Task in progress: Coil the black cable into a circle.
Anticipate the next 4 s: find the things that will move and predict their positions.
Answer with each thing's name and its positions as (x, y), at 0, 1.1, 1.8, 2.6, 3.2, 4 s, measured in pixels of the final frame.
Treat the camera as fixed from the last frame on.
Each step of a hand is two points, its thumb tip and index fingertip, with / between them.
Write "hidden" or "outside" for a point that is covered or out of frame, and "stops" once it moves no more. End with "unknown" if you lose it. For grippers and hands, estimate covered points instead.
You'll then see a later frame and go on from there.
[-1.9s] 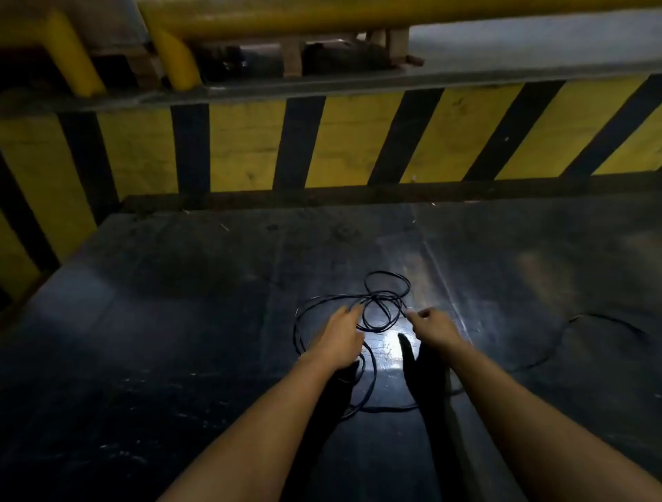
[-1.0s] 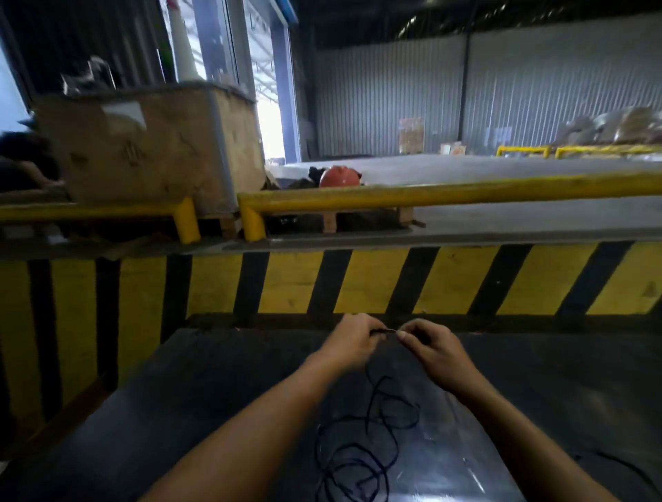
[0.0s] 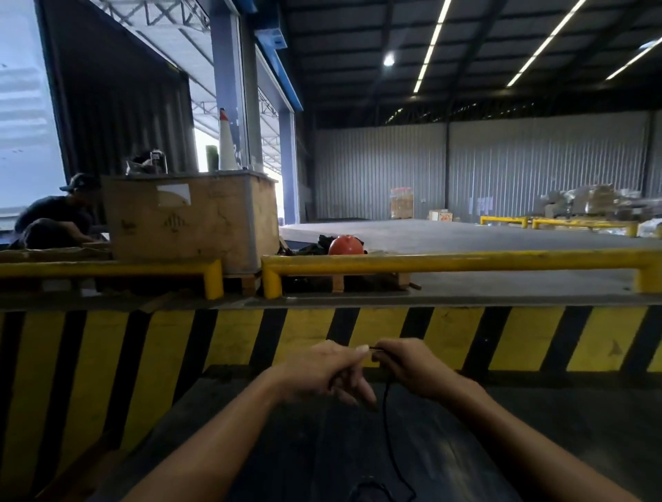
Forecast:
black cable: (387, 424) (356, 432) (382, 454) (423, 386) (389, 388) (360, 324)
left hand: (369, 347)/(362, 382) (357, 305)/(382, 299) (369, 365)/(389, 365) (348, 358)/(344, 360) (310, 270)/(322, 267) (344, 268)/(368, 259)
right hand: (374, 355)/(372, 363) (349, 390)/(342, 395) (394, 309)/(391, 320) (388, 296)/(387, 303) (368, 368)/(375, 382) (351, 392)/(362, 412)

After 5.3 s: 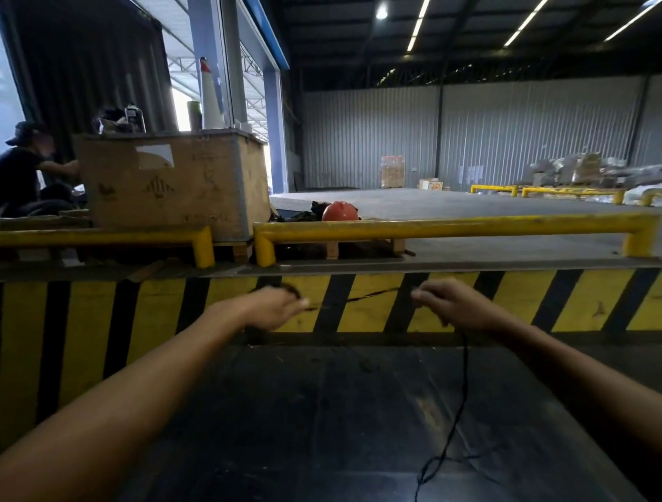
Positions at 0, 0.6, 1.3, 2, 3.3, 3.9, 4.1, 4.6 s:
black cable: (357, 299) (386, 300) (330, 342) (322, 308) (393, 364) (446, 441) outside outside
left hand: (311, 298)/(305, 315) (392, 243)/(434, 252) (352, 312)/(366, 330) (339, 292)/(342, 313) (405, 310)/(450, 323) (467, 393)/(484, 420) (525, 424)/(570, 464) (517, 486)/outside
right hand: (410, 294)/(411, 306) (408, 259)/(406, 270) (400, 253)/(406, 261) (390, 320)/(393, 328) (425, 310)/(412, 320) (495, 427)/(506, 455) (571, 404)/(535, 417) outside

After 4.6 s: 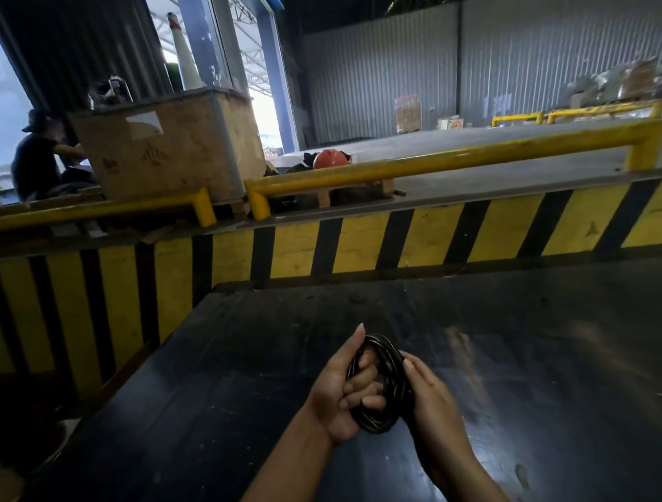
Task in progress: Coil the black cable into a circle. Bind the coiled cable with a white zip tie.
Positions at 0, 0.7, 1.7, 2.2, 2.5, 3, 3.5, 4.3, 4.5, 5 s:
black cable: (378, 383) (361, 463) outside (336, 424) (344, 382) (343, 363) (350, 358) (368, 338) stops
white zip tie: hidden outside (384, 420) (378, 368) (380, 335) (373, 312) (402, 279) (376, 287) (375, 286) (365, 286)
left hand: (370, 329)/(365, 369) (369, 381)/(365, 411) (320, 453)/(321, 456) (360, 374)/(363, 375) (370, 333)/(377, 339) (366, 311)/(373, 319) (366, 302)/(368, 307) (366, 269)/(377, 291) (364, 270)/(377, 291) (355, 274)/(370, 292)
right hand: (401, 362)/(380, 356) (365, 421)/(346, 398) outside (374, 355)/(377, 355) (374, 318)/(372, 309) (378, 317)/(375, 313) (411, 274)/(407, 278) (379, 288)/(373, 293) (379, 290)/(378, 279) (368, 299)/(368, 296)

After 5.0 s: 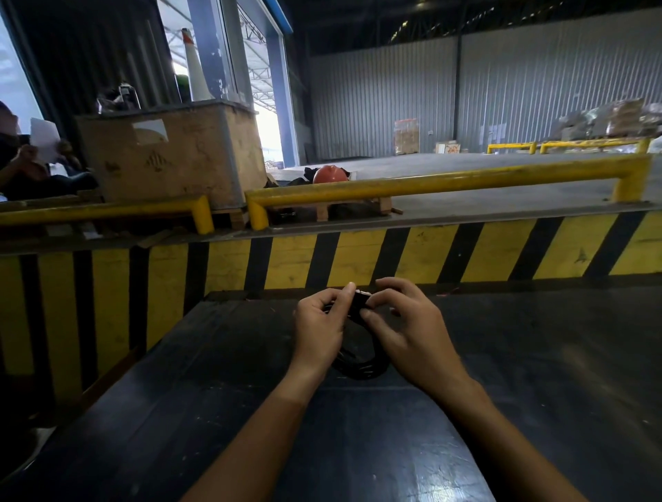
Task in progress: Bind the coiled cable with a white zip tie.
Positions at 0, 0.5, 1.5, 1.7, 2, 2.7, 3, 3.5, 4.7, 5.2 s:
black cable: (359, 345) (370, 356) (375, 437) (373, 479) outside (331, 443) (340, 386) (344, 356) (380, 320) (374, 342)
white zip tie: (362, 295) (372, 308) (391, 418) (389, 461) outside (347, 448) (355, 399) (356, 372) (393, 335) (373, 366)
white zip tie: outside outside outside outside outside (373, 410) (348, 343) (348, 318) (382, 302) (400, 284)
left hand: (351, 285)/(366, 302) (363, 297)/(374, 309) (375, 424)/(372, 418) (366, 484)/(364, 470) outside/(330, 499) (343, 416)/(347, 407) (352, 346)/(363, 355) (360, 315)/(372, 328) (372, 315)/(380, 297) (368, 321)/(377, 318)
right hand: (363, 309)/(364, 306) (375, 316)/(375, 296) (383, 419)/(377, 420) (386, 457)/(381, 465) outside (379, 410)/(387, 399) (364, 343)/(367, 336) (377, 316)/(373, 314) (405, 304)/(403, 297) (424, 287)/(423, 279)

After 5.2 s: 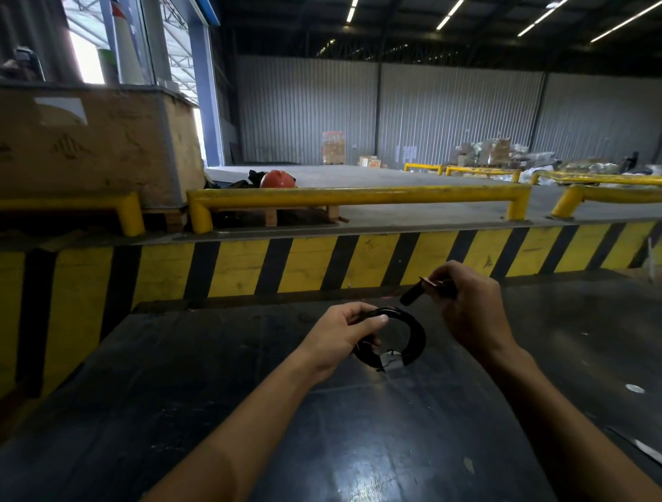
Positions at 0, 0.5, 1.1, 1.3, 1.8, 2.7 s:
black cable: (390, 338) (393, 356) (391, 368) (388, 369) (381, 389) (374, 453)
white zip tie: (391, 360) (388, 381) (392, 388) (391, 388) (380, 410) (358, 459)
white zip tie: (426, 286) (400, 312) (385, 337) (383, 340) (385, 364) (388, 440)
left hand: (384, 320)/(389, 317) (389, 326)/(394, 339) (380, 338)/(391, 347) (378, 341)/(387, 347) (375, 357)/(384, 360) (364, 461)/(362, 462)
right hand: (428, 288)/(428, 282) (402, 313)/(395, 310) (396, 367)/(384, 329) (385, 356)/(382, 337) (387, 377)/(379, 360) (385, 449)/(382, 458)

